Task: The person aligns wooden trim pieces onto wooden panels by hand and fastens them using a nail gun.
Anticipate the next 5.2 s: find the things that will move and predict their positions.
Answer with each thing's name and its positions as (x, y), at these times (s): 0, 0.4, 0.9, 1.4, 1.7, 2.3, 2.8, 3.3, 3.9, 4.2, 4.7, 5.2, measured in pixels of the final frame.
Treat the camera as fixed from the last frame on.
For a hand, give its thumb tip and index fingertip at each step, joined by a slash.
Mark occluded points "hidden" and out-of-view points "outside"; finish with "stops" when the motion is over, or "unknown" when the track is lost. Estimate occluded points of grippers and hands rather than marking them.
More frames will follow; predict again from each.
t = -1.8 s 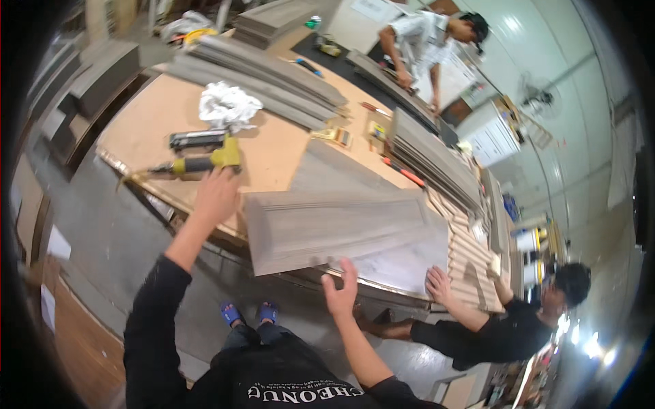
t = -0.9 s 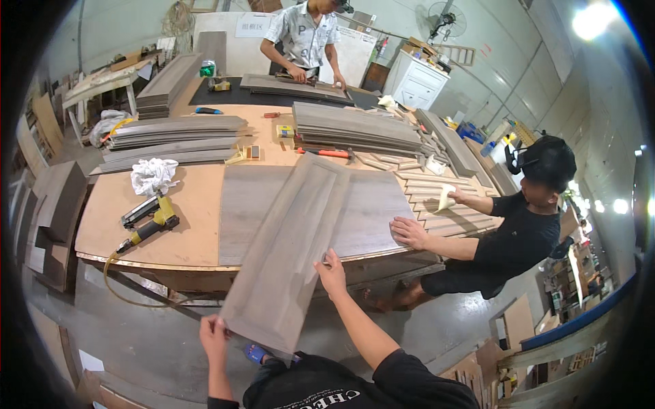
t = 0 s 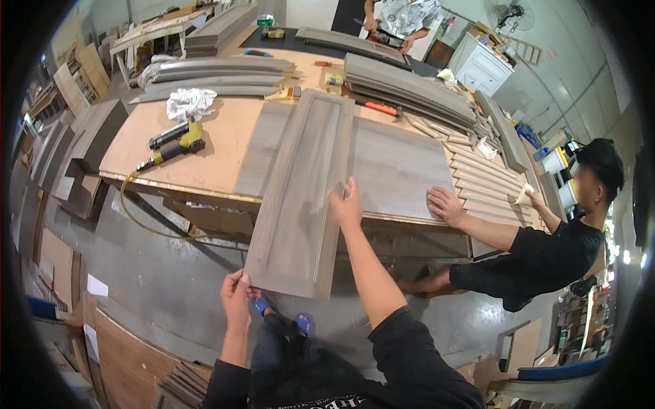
yellow pneumatic nail gun: (180, 144) (180, 144) (180, 144) (180, 144) (180, 144) (180, 144) (183, 143) (191, 273) (207, 280) stops
gray wooden panel with trim frame: (304, 189) (298, 194) (291, 205) (290, 205) (294, 208) (292, 198) (291, 182) (295, 192) (296, 199) stops
left hand: (244, 276)/(246, 272) (246, 283)/(244, 271) (251, 285)/(250, 273) (245, 279)/(251, 272) (243, 274)/(251, 269) (243, 281)/(244, 269) (188, 153)/(186, 136) (186, 289)/(187, 263) (201, 293)/(212, 284) stops
right hand: (329, 194)/(354, 179) (287, 272)/(294, 238) (267, 286)/(264, 262) (268, 286)/(266, 263) (268, 286)/(267, 262) (268, 286)/(266, 261) (274, 294)/(271, 270) stops

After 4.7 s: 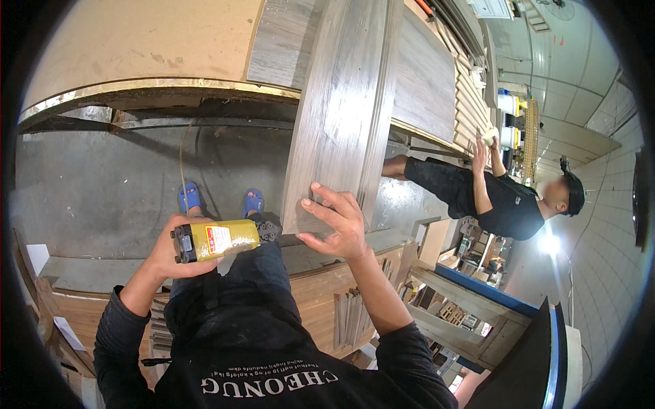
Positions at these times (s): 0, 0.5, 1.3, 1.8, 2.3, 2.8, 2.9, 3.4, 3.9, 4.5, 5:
yellow pneumatic nail gun: (218, 239) (216, 239) (219, 238) (219, 237) (212, 230) hidden (105, 1) (85, 18) stops
gray wooden panel with trim frame: (345, 102) (346, 102) (346, 99) (347, 100) (355, 88) (343, 81) (353, 91) (363, 114) (345, 96) (356, 57) (349, 55)
left hand: (219, 263)/(223, 238) (216, 262)/(219, 234) (220, 261)/(221, 235) (221, 260)/(219, 234) (207, 254)/(195, 218) unknown
right hand: (303, 232)/(306, 203) (304, 231)/(306, 202) (303, 231)/(306, 201) (303, 233)/(306, 203) (303, 231)/(310, 208) (301, 212)/(294, 204) (317, 223)/(312, 215) (394, 218)/(404, 214) (419, 120)/(425, 116) (393, 47)/(406, 30) (288, 130)/(273, 100)

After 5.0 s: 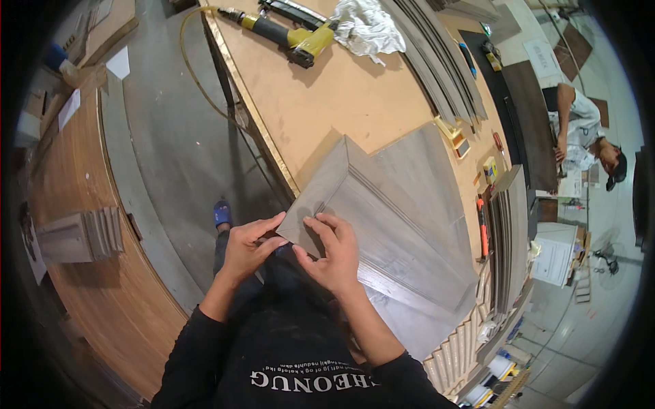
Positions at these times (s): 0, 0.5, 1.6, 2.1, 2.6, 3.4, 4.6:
yellow pneumatic nail gun: (290, 36) (290, 36) (220, 201) (230, 208) (231, 206) (306, 50) (306, 50)
gray wooden panel with trim frame: (384, 240) (388, 232) (383, 230) (383, 225) (387, 227) (398, 260) (370, 277)
left hand: (283, 241)/(282, 213) (280, 245)/(284, 217) (207, 224)/(221, 195) (221, 229)/(232, 207) (219, 231)/(229, 200) (345, 148)/(345, 142) (242, 303)/(251, 288)
right hand: (300, 247)/(311, 221) (298, 244)/(303, 214) (303, 250)/(310, 222) (305, 252)/(312, 224) (303, 250)/(311, 221) (390, 296)/(407, 307) (288, 327)/(324, 308)

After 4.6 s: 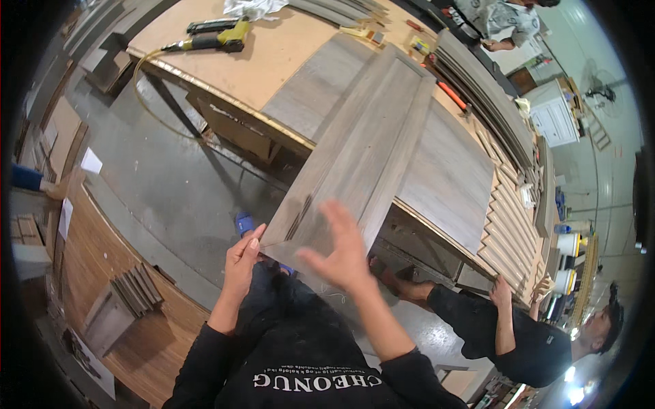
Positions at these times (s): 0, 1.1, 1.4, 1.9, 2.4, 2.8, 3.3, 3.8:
yellow pneumatic nail gun: (218, 38) (218, 38) (218, 38) (218, 38) (225, 66) (202, 206) (230, 225) (229, 222)
gray wooden panel with trim frame: (358, 158) (359, 164) (353, 166) (373, 152) (373, 143) (365, 147) (365, 152) (363, 153)
left hand: (259, 243)/(263, 229) (263, 249)/(266, 239) (263, 255)/(265, 240) (215, 102)/(216, 89) (219, 73)/(225, 52) (194, 222)/(202, 193) (221, 243)/(220, 211) (220, 240)/(224, 214)
right hand: (310, 244)/(330, 202) (286, 265)/(284, 235) (284, 263)/(284, 233) (291, 265)/(292, 238) (291, 255)/(292, 228) stops

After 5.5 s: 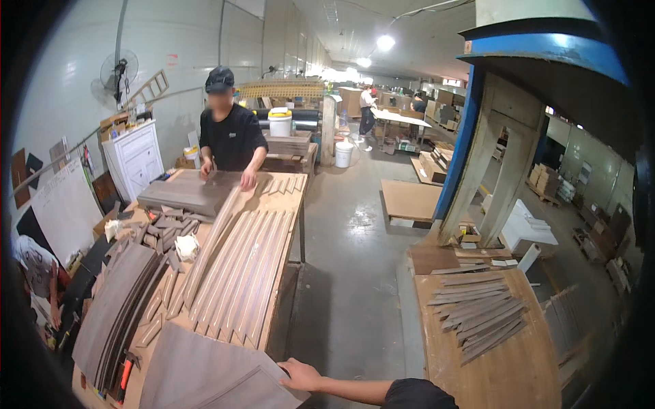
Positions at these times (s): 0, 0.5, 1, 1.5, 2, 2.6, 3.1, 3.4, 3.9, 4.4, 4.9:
gray wooden panel with trim frame: (256, 394) outside outside outside outside outside outside outside outside outside outside
right hand: (281, 379)/(278, 365) (272, 372)/(270, 358) (255, 370)/(248, 353) (194, 346)/(190, 334) (222, 347)/(214, 341) (220, 352)/(217, 348) (214, 347)/(219, 346) (214, 349)/(218, 348) (209, 351)/(212, 346) (196, 345)/(187, 332) outside

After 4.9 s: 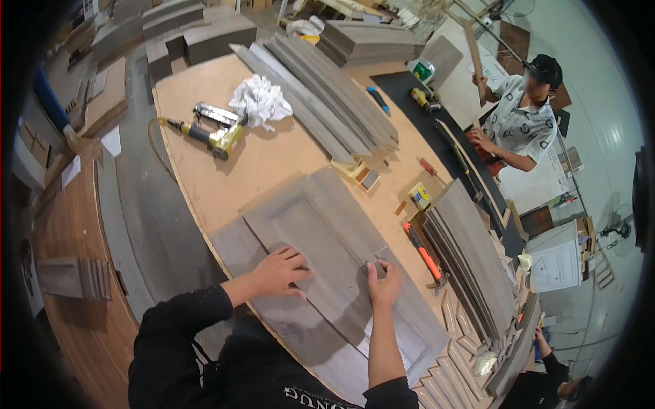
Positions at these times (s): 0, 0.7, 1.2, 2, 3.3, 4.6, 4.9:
gray wooden panel with trim frame: (343, 271) (342, 268) (348, 298) (318, 334) (362, 294) (367, 297) (378, 310)
left hand: (303, 297)/(311, 274) (299, 302)/(310, 280) (236, 206)/(235, 196) (186, 224)/(189, 219) (224, 125)/(223, 107) (308, 159)/(305, 154) (349, 175)/(348, 172)
right hand: (369, 267)/(381, 265) (362, 273)/(381, 267) (397, 362)/(416, 366) (378, 393)/(385, 397) (449, 374)/(451, 369) (444, 356)/(442, 350) (447, 362)/(443, 358)

